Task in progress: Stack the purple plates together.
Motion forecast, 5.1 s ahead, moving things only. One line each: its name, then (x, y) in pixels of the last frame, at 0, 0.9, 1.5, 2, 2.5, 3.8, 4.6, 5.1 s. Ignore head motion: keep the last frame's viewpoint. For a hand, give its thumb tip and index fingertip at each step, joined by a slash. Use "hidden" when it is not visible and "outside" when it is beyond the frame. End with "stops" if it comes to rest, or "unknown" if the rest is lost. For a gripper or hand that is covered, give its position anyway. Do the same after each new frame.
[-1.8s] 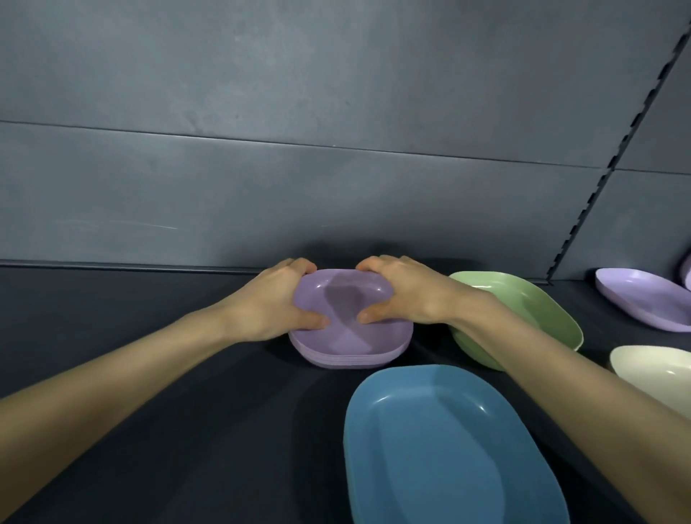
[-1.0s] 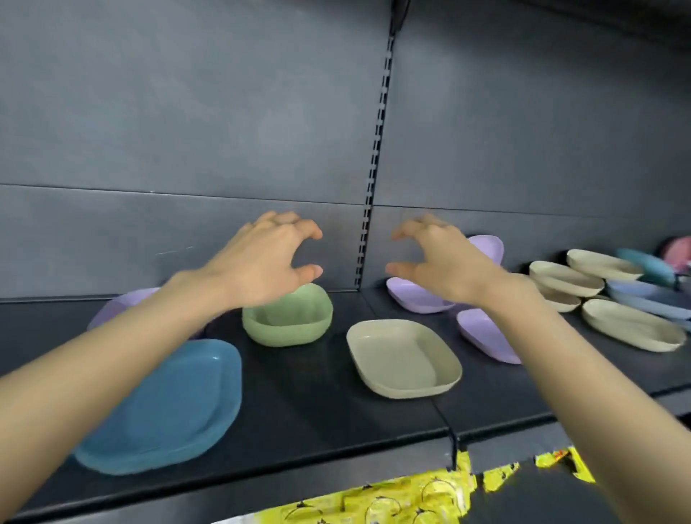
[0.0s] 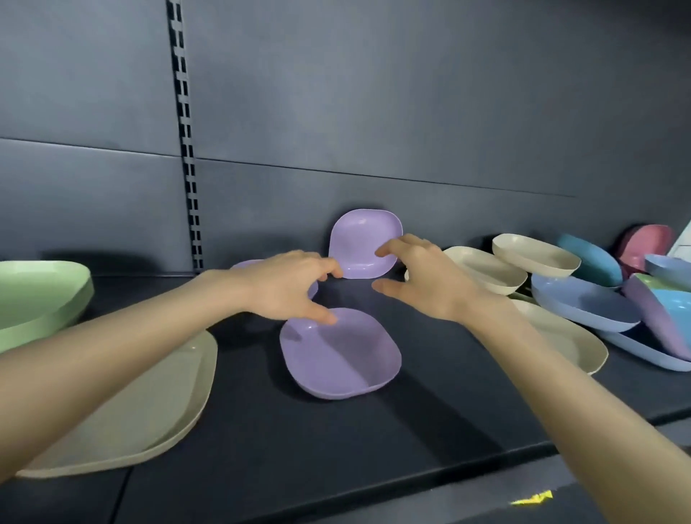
purple square plate: (340, 352) (348, 319) (316, 265) (15, 276) outside outside hidden hidden
purple square plate: (365, 243) (361, 246) (377, 173) (195, 190) outside outside outside outside
left hand: (339, 315)/(346, 270) (356, 305)/(338, 285) (300, 245)/(317, 229) outside outside outside outside outside
right hand: (375, 278)/(376, 246) (369, 230)/(369, 216) (396, 163)/(404, 162) (213, 180)/(236, 148) outside outside outside outside

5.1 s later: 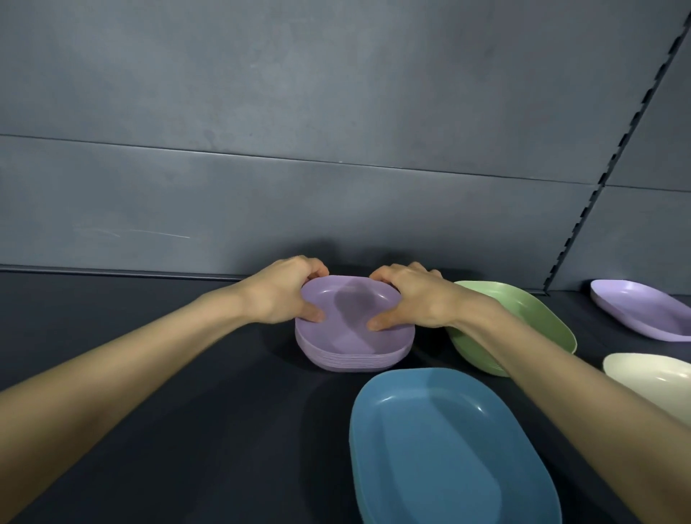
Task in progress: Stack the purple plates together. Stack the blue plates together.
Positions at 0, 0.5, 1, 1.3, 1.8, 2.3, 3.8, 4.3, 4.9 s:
left hand: (325, 316)/(331, 281) (375, 268)/(381, 220) outside outside outside outside outside outside outside
right hand: (363, 320)/(364, 280) (427, 262)/(432, 216) outside outside outside outside outside outside outside

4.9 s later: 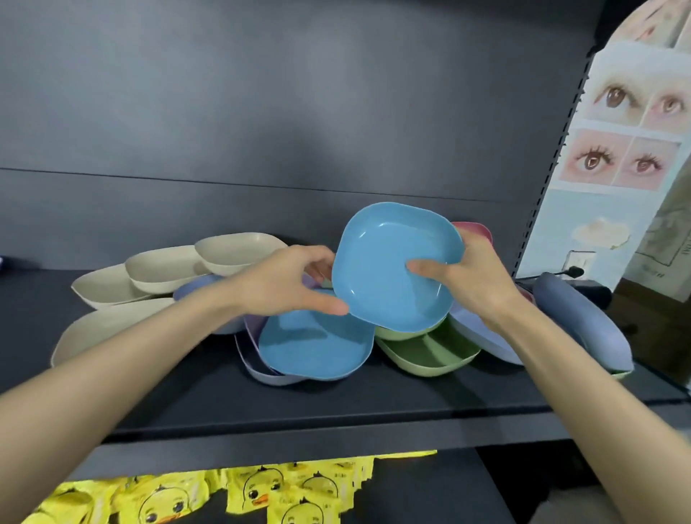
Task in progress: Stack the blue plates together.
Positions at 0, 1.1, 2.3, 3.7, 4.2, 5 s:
bright blue square plate: (397, 267) (410, 268) outside outside outside outside
bright blue square plate: (316, 340) (313, 314) outside outside outside hidden
left hand: (349, 307)/(349, 277) (330, 272)/(331, 268) outside outside outside outside
right hand: (406, 259)/(409, 233) (419, 265)/(424, 239) outside outside outside outside

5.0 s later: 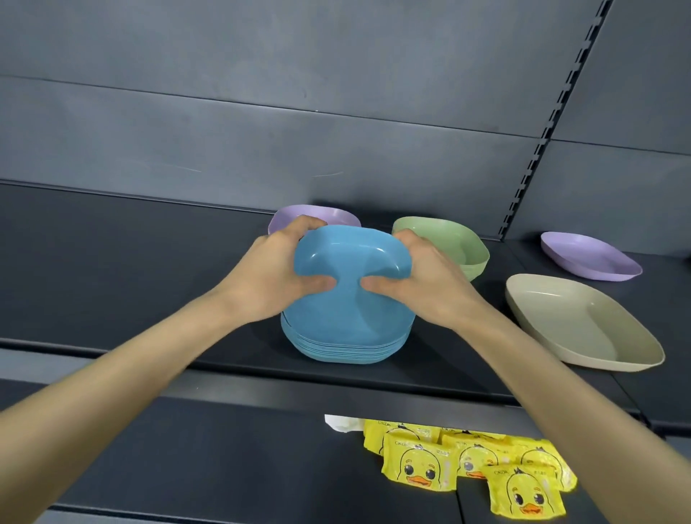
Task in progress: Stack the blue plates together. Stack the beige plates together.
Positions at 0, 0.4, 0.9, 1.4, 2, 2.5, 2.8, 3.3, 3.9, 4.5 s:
bright blue square plate: (351, 284) (344, 298) (358, 303) stops
left hand: (335, 276)/(331, 229) (329, 297)/(328, 269) (333, 286)/(329, 249) (663, 238)/(656, 168) outside outside outside outside outside outside
right hand: (358, 277)/(377, 257) (349, 298)/(356, 258) (373, 275)/(377, 235) outside outside outside outside outside outside outside

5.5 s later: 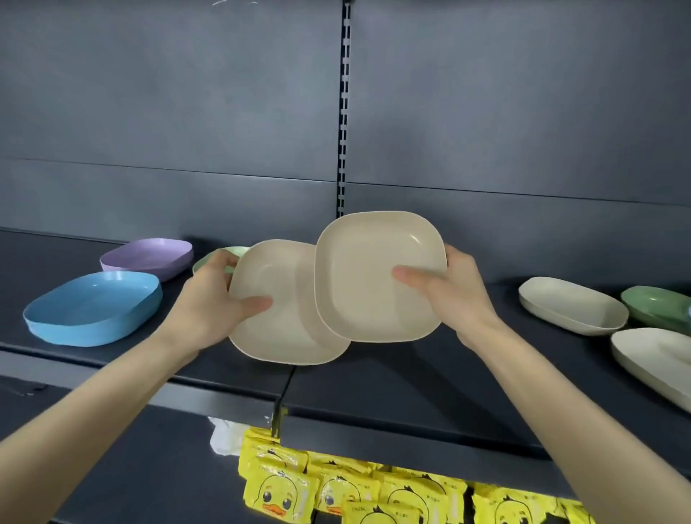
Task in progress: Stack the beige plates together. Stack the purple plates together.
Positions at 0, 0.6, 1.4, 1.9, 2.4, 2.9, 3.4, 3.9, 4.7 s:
beige square plate: (287, 303) (290, 317) (277, 335) (266, 349) hidden hidden hidden hidden hidden
beige square plate: (381, 277) (357, 277) (301, 303) (284, 312) (286, 318) (307, 321) stops
left hand: (274, 298)/(253, 265) (276, 310)/(274, 265) (261, 352)/(271, 260) (249, 349)/(264, 279) (256, 348)/(269, 288) (270, 309)/(276, 276) (454, 251)/(462, 196) outside outside
right hand: (394, 268)/(405, 248) (361, 266)/(383, 249) (321, 293)/(345, 270) (283, 335)/(316, 279) (292, 343)/(322, 295) (335, 309)/(360, 275) (539, 273)/(556, 239) outside outside

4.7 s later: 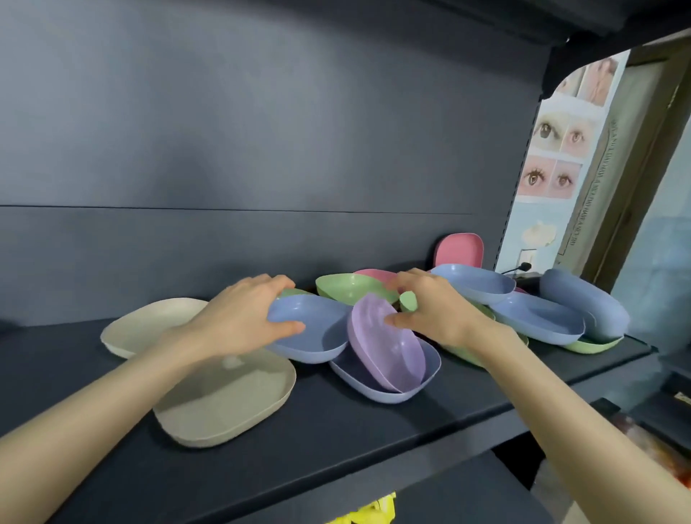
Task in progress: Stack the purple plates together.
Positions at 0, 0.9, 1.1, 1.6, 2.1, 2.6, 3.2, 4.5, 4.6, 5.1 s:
purple square plate: (385, 342) (382, 322) (379, 301) (244, 311) outside outside outside outside outside outside
grey-blue square plate: (310, 326) (301, 320) (296, 305) (107, 344) outside outside outside stops
left hand: (308, 318)/(298, 279) (290, 304)/(285, 289) (280, 285)/(282, 281) (75, 344)/(88, 311) outside outside outside outside outside outside
right hand: (381, 316)/(380, 284) (374, 279)/(380, 279) (369, 254)/(379, 257) (255, 291)/(253, 244) outside outside outside outside outside outside

